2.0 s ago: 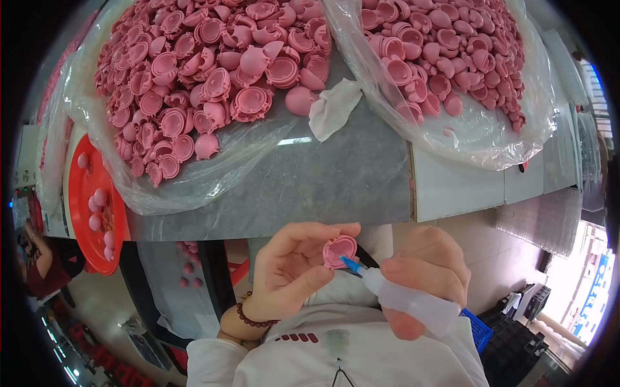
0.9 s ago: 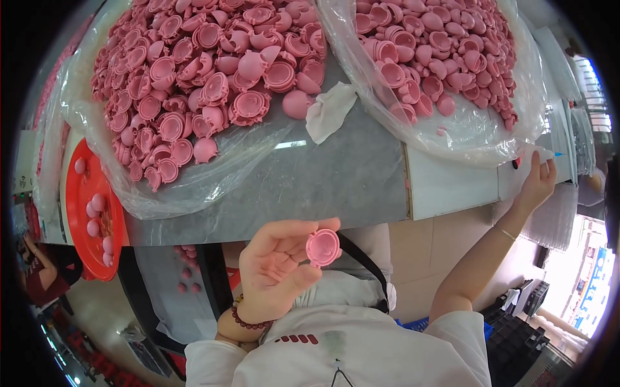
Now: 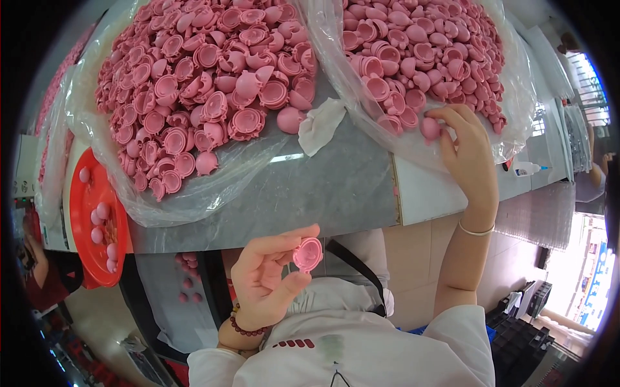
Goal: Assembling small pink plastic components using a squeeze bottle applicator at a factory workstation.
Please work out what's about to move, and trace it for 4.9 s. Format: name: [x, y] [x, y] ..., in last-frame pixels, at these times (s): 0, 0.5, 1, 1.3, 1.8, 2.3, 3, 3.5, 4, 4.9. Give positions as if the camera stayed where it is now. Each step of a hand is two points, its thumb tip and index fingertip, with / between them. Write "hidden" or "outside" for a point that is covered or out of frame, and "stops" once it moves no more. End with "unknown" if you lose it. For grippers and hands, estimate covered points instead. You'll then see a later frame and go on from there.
crumpled white tissue: [321, 126] [321, 126] [321, 126] [321, 126] [321, 126] [321, 126] [321, 126] [321, 126] [318, 128] [347, 168]
pink rimmed half-shell: [308, 254] [303, 250] [334, 256] [337, 257] [332, 250] [333, 258] [343, 272] [321, 264] [315, 271] [306, 251]
pink domed half-shell: [431, 127] [442, 122] [343, 255] [345, 258] [337, 252] [336, 265] [342, 278] [319, 265] [313, 274] [305, 254]
left hand: [308, 280]/[296, 241] [304, 274]/[291, 239] [334, 279]/[325, 237] [340, 277]/[332, 241] [339, 276]/[334, 231] [339, 284]/[339, 247] [318, 267]/[354, 260] [304, 279]/[336, 254] [330, 301]/[306, 249] [320, 260]/[299, 241]
right hand: [449, 127]/[437, 113] [446, 127]/[449, 110] [343, 262]/[357, 248] [347, 263]/[355, 264] [347, 262]/[351, 265] [325, 308]/[324, 228] [331, 305]/[333, 261] [500, 195]/[504, 180] [331, 180]/[308, 165] [360, 212]/[347, 203]

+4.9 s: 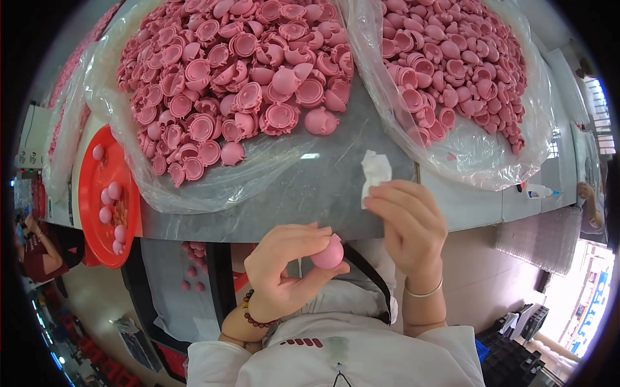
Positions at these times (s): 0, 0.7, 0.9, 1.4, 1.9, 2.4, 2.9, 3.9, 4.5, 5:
squeeze bottle with blue nozzle: [540, 192] [540, 192] [543, 187] [549, 176] [554, 184] [452, 295] [410, 304] [424, 284] [492, 224] [529, 192]
pink rimmed half-shell: [326, 252] [106, 201] hidden hidden hidden hidden hidden hidden hidden hidden
pink domed half-shell: [327, 254] [107, 204] hidden hidden hidden hidden hidden hidden hidden hidden
pink rimmed half-shell: [193, 169] [193, 169] [193, 169] [197, 220] [283, 272] [345, 249] [349, 260] [348, 263] [341, 259] [335, 254]
left hand: [338, 262]/[322, 241] [114, 188]/[108, 181] [188, 173]/[180, 162] [179, 223]/[177, 215] [277, 299]/[279, 279] [346, 267]/[340, 231] [350, 291]/[341, 243] [345, 289]/[342, 244] [344, 287]/[333, 239] [342, 283]/[327, 245]
right hand: [382, 219]/[372, 208] [521, 181]/[539, 179] [525, 177]/[537, 169] [534, 178]/[537, 181] [548, 181]/[547, 183] [434, 331]/[438, 274] [365, 331]/[385, 275] [384, 309]/[404, 259] [497, 239]/[516, 208] [525, 191]/[534, 186]

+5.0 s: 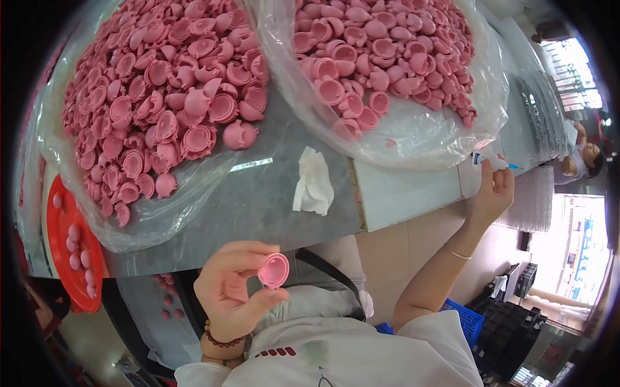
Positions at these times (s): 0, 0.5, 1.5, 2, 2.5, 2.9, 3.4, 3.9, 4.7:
pink rimmed half-shell: [273, 270] [276, 266] [279, 273] [287, 271] [291, 270] [289, 265] [295, 266] [296, 275] [297, 285]
pink domed half-shell: [379, 103] [379, 103] [377, 191] [354, 254] [300, 268] [286, 276] [293, 279] [305, 278] [300, 291]
left hand: [290, 297]/[265, 262] [286, 296]/[260, 257] [282, 297]/[270, 261] [290, 295]/[278, 256] [297, 291]/[284, 257] [303, 303]/[282, 257] [307, 316]/[292, 254] [302, 298]/[289, 258] [306, 304]/[301, 274]
right hand: [485, 162]/[495, 155] [516, 175]/[528, 178] [386, 207]/[376, 194] [344, 272]/[355, 238] [299, 287]/[302, 259] [305, 283]/[299, 287] [297, 278]/[299, 275] [304, 273]/[307, 259] [289, 324]/[279, 251]

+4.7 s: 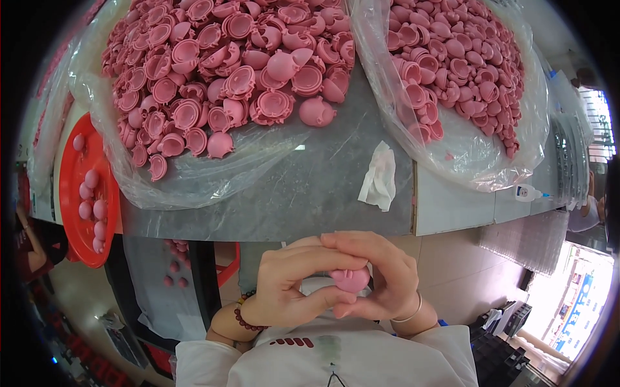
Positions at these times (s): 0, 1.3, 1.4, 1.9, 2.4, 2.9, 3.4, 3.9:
squeeze bottle with blue nozzle: [527, 193] [527, 193] [527, 193] [540, 213] [391, 262] [399, 256] [417, 317] [425, 312]
pink rimmed half-shell: [350, 275] [105, 190] [90, 180] hidden hidden hidden hidden hidden
pink domed half-shell: [353, 282] [107, 192] [90, 182] hidden hidden hidden hidden hidden
pink rimmed half-shell: [158, 167] [158, 167] [158, 167] [169, 175] [331, 267] [343, 263] [341, 259] [345, 263]
left hand: [351, 295]/[356, 264] [113, 190]/[96, 179] [92, 186]/[75, 175] [180, 176]/[163, 173] [349, 293]/[341, 249] [343, 292]/[346, 230] [337, 285]/[333, 233] [342, 288]/[337, 239]
right hand: [331, 314]/[339, 238] [545, 216]/[553, 219] [537, 195]/[549, 202] [538, 200]/[542, 191] [385, 289]/[368, 253] [410, 279]/[376, 242] [369, 349]/[388, 286] [370, 340]/[400, 279]

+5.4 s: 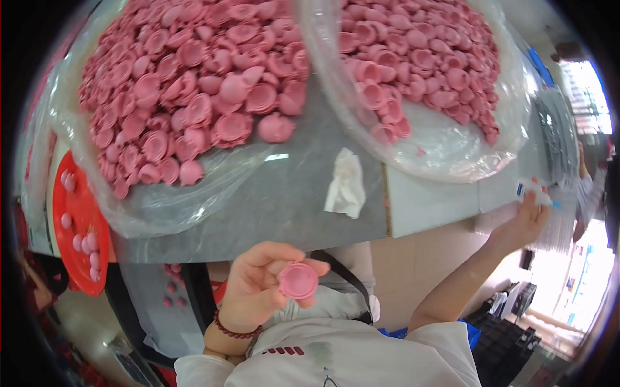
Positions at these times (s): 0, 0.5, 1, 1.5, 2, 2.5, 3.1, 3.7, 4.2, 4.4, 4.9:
squeeze bottle with blue nozzle: [534, 194] [525, 177] stops
pink rimmed half-shell: [298, 281] [286, 286] [297, 287] [323, 273] [322, 282] [316, 293] [307, 299] [283, 311] [261, 305] [248, 288] [318, 289]
pink domed half-shell: hidden [497, 139] [409, 205] [348, 285] [329, 294] [310, 304] [305, 307] [287, 319] [269, 313] [252, 292] [321, 294]
left hand: [281, 299]/[296, 251] [286, 307]/[290, 260] [291, 310]/[297, 260] [323, 293]/[318, 252] [334, 307]/[333, 264] [329, 338]/[317, 290] [328, 327]/[303, 296] [295, 347]/[293, 306] [260, 347]/[272, 293] [198, 296]/[258, 276] [280, 289]/[346, 270]
right hand: [533, 191]/[541, 187] [504, 139]/[514, 136] [409, 222]/[414, 195] [348, 289]/[355, 272] [322, 295]/[321, 289] [305, 343]/[309, 247] [299, 356]/[289, 251] [345, 381]/outside [386, 330]/outside [341, 319]/[325, 324] [304, 303]/[311, 271]

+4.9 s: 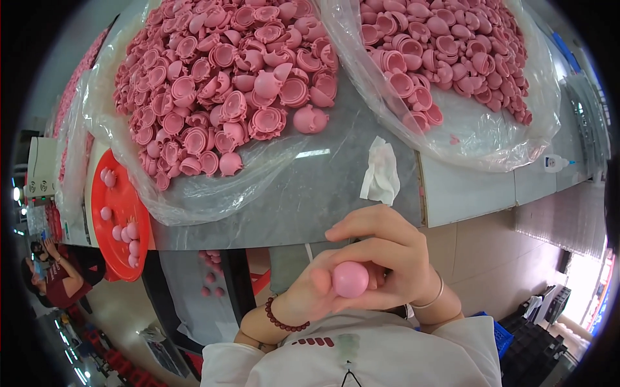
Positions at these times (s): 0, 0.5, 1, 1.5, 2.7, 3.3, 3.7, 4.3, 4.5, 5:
squeeze bottle with blue nozzle: [555, 164] [555, 164] [555, 164] [555, 164] [555, 164] [435, 259] [414, 317] [415, 303] [428, 301] [423, 295]
pink rimmed half-shell: [350, 278] [254, 280] hidden hidden hidden hidden hidden hidden hidden hidden
pink domed half-shell: [350, 281] [254, 283] hidden hidden hidden hidden hidden hidden hidden hidden
pink rimmed half-shell: hidden hidden hidden hidden [178, 228] [348, 263] [344, 257] [347, 265] [348, 267] [335, 260]
left hand: [308, 273]/[377, 259] [235, 301]/[266, 259] [123, 208]/[114, 197] [311, 147]/[329, 116] [150, 242]/[162, 199] [339, 281]/[342, 234] [338, 278]/[336, 235] [339, 288]/[339, 244] [341, 289]/[341, 245] [334, 285]/[323, 245]
right hand: [333, 289]/[341, 257] [369, 290]/[378, 253] [391, 376]/[392, 370] [375, 370]/[395, 369] [573, 185]/[576, 192] [407, 282]/[415, 235] [367, 334]/[385, 283] [364, 321]/[388, 270] [370, 315]/[396, 270] [388, 310]/[396, 268]

